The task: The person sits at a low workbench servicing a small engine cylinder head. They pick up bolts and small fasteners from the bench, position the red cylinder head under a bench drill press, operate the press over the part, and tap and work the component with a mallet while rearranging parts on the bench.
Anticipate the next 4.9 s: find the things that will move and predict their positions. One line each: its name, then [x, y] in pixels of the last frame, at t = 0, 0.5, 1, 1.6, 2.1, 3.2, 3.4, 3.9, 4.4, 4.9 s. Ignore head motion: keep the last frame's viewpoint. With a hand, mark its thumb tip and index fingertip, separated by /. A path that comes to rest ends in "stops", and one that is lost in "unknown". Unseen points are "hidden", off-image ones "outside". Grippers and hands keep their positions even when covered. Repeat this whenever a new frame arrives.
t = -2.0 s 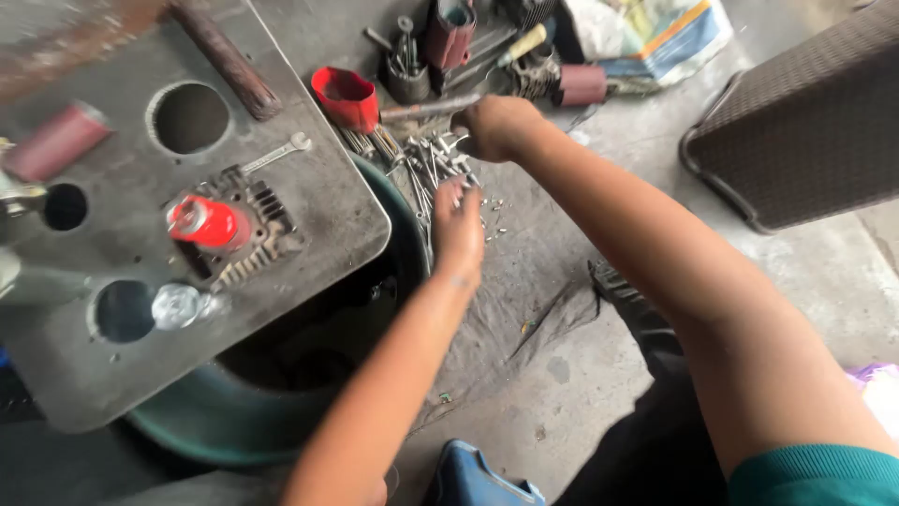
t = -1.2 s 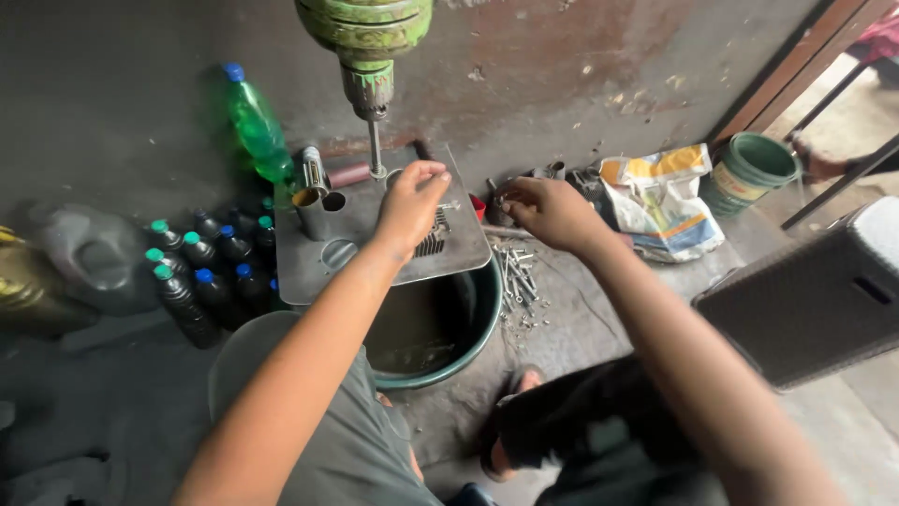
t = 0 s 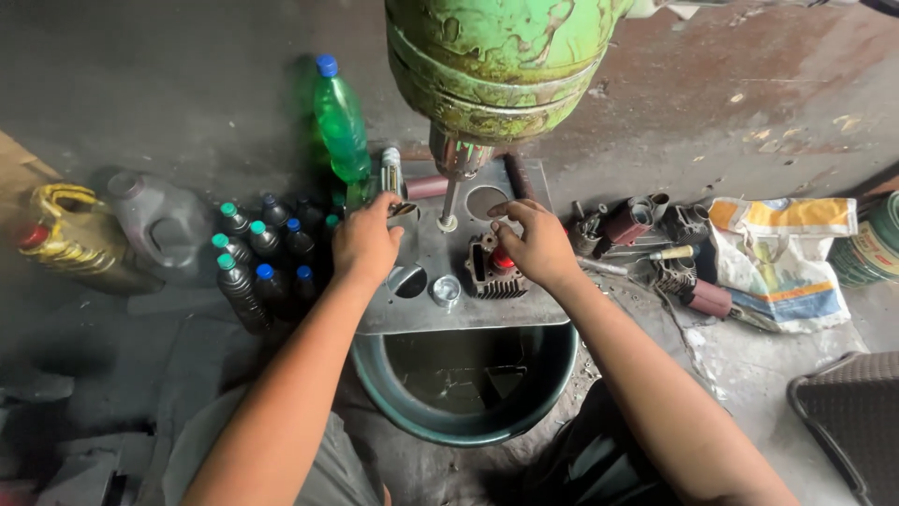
green plastic bottle with blue cap: [341, 126] [341, 126] [341, 126] [341, 126] [341, 126] [341, 126] [341, 126] [341, 126] [347, 118] [352, 110]
grey metal tube: [402, 225] [412, 198] hidden hidden hidden hidden [397, 160] hidden hidden hidden
small silver piston: [445, 291] [445, 291] [445, 291] [445, 291] [445, 291] [445, 291] [430, 303] [385, 306] [399, 305] [399, 305]
left hand: [400, 234]/[397, 201] [411, 193]/[406, 169] [449, 141]/[423, 113] [438, 156]/[417, 122] [408, 194]/[394, 163] [414, 282]/[418, 254] [420, 310]/[423, 284] [390, 300]/[377, 272] [408, 207]/[377, 179] [384, 158]/[333, 153]
right hand: [498, 227]/[494, 214] [510, 231]/[505, 216] [522, 232]/[522, 217] [529, 228]/[522, 217] [533, 215]/[529, 207] [584, 288]/[595, 271] [539, 254]/[545, 240] [512, 243]/[509, 229] [521, 247]/[519, 236] [529, 253]/[522, 239]

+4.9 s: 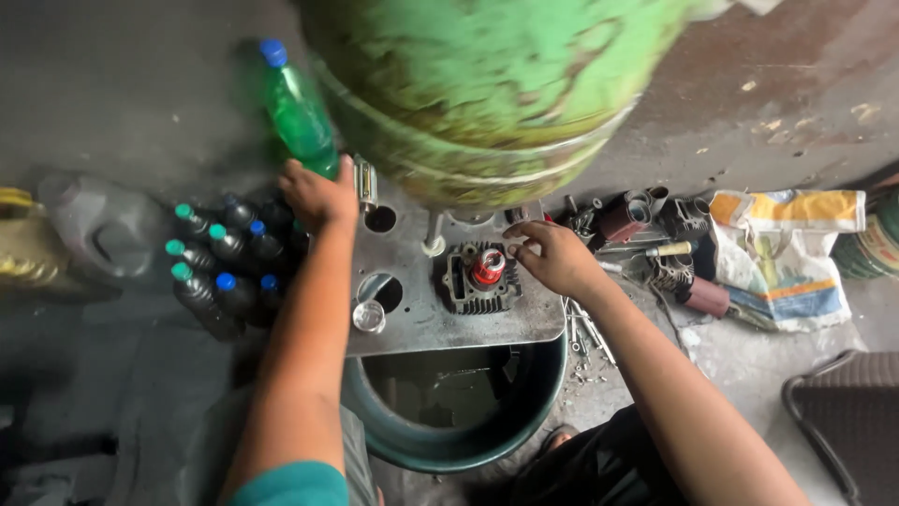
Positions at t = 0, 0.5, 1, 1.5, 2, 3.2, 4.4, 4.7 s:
green plastic bottle with blue cap: [299, 115] [307, 197] [462, 148] [457, 127] stops
small silver piston: [368, 316] [368, 316] [368, 316] [368, 316] [368, 316] [426, 278] [421, 269] [421, 269]
left hand: [348, 160]/[292, 159] [296, 128]/[273, 90] [476, 162]/[445, 101] [420, 170]/[400, 104] [398, 216]/[396, 160] [415, 293]/[435, 241] [345, 377]/[343, 340] outside/[7, 503]
right hand: [515, 254]/[506, 239] [496, 225]/[494, 213] [521, 219]/[516, 207] [518, 221]/[513, 209] [511, 249]/[507, 236] [494, 245]/[488, 231] [389, 194]/[378, 187] [532, 202]/[522, 182]

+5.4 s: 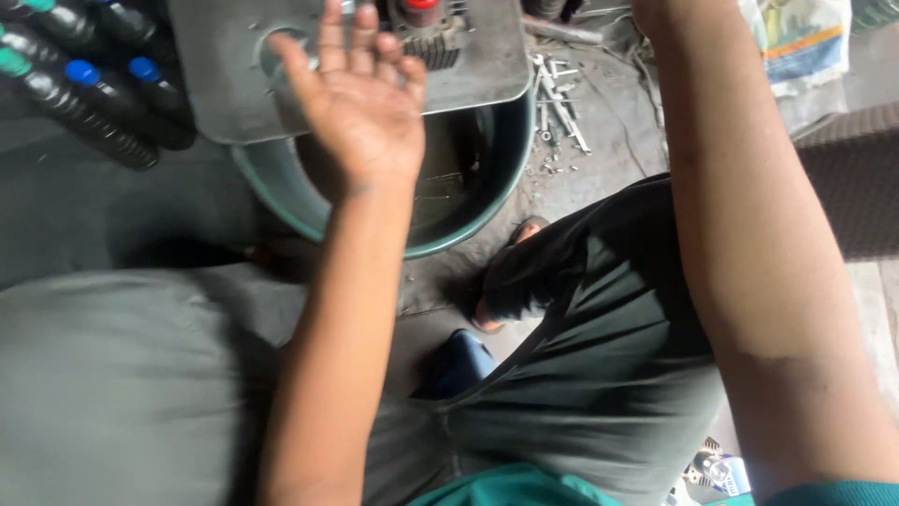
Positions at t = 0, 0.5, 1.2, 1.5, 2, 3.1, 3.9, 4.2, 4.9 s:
dark grey sandpaper piece: hidden hidden hidden hidden hidden outside [647, 141] [593, 167] [742, 46]
left hand: [273, 44]/[342, 1] [487, 126]/[502, 120] [510, 252]/[488, 212] [523, 192]/[490, 166] [538, 132]/[499, 133] [608, 40]/[612, 46] [511, 71]/[521, 81] [521, 97]/[530, 100] [535, 108]/[546, 105]
right hand: [580, 6]/[564, 8] [673, 7]/[649, 15] outside outside outside [624, 6]/[622, 18] [649, 121]/[650, 118] [595, 144]/[587, 139] [729, 77]/[773, 54]

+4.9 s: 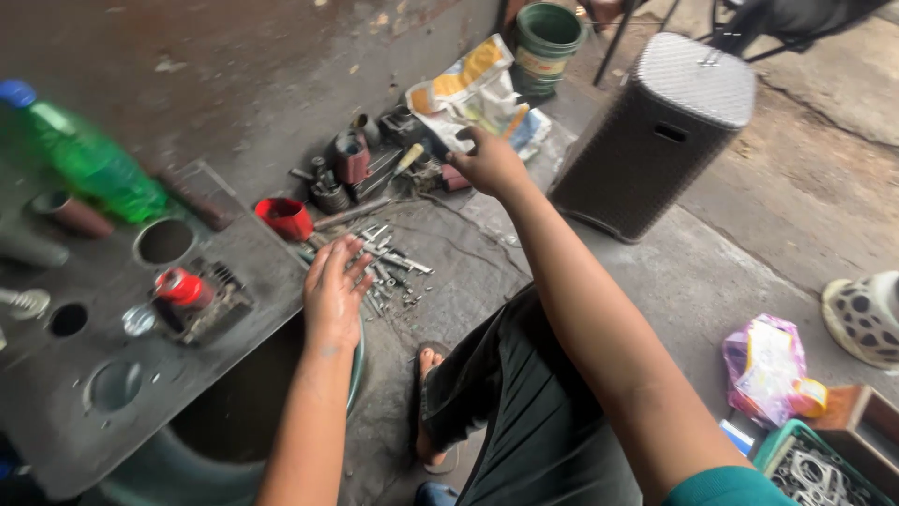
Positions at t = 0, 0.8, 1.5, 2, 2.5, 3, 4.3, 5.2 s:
left hand: [336, 247]/[347, 239] [121, 301]/[137, 292] [142, 310]/[157, 304] [201, 312]/[196, 308] [204, 304]/[201, 298] [202, 306]/[199, 302] [84, 307]/[97, 290] [130, 307]/[94, 303]
right hand: [453, 153]/[469, 127] [328, 240]/[326, 218] [243, 268]/[225, 242] [230, 305]/[216, 275] [227, 313]/[213, 280] [235, 303]/[201, 276] [232, 306]/[204, 270] [209, 297]/[190, 259]

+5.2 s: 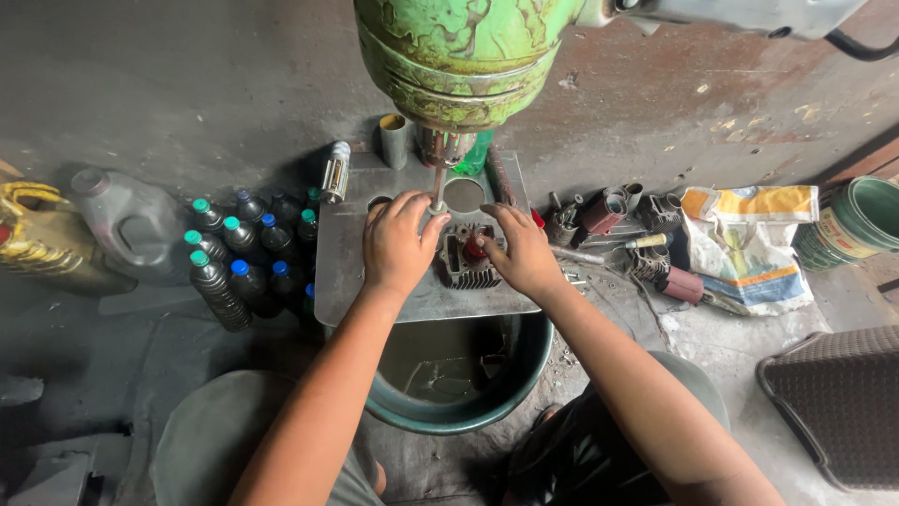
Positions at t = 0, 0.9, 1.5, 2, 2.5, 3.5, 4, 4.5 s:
left hand: [447, 217]/[430, 200] [450, 215]/[429, 201] [447, 224]/[409, 182] [466, 279]/[444, 219] [476, 275]/[465, 233] [472, 268]/[466, 232] stops
right hand: [480, 241]/[485, 208] [482, 235]/[487, 204] [505, 221]/[503, 199] [508, 252]/[509, 221] [505, 254]/[506, 227] [500, 261]/[502, 234] stops

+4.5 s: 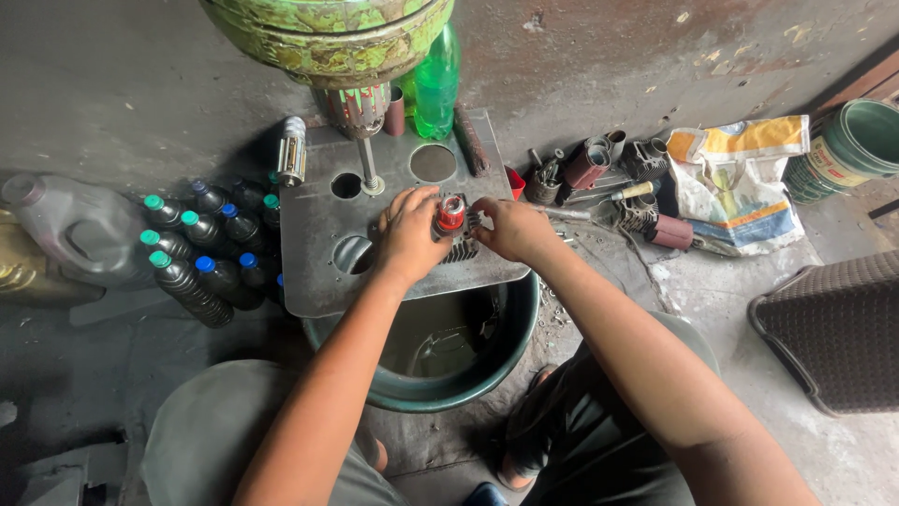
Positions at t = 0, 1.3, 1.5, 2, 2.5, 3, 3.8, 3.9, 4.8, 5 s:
left hand: [446, 240]/[439, 205] [440, 234]/[443, 209] [440, 234]/[441, 212] [439, 232]/[440, 210] [432, 231]/[440, 208] [356, 184]/[358, 159] [425, 116]/[387, 82] [421, 118]/[385, 84] [374, 211]/[325, 172] [360, 208]/[313, 180]
right hand: [476, 235]/[476, 208] [454, 243]/[470, 208] [455, 240]/[471, 216] [459, 237]/[474, 215] [458, 232]/[472, 213] [487, 225]/[491, 194] [502, 233]/[501, 211] [503, 234]/[502, 212] [499, 219]/[495, 183] [497, 211]/[495, 178]

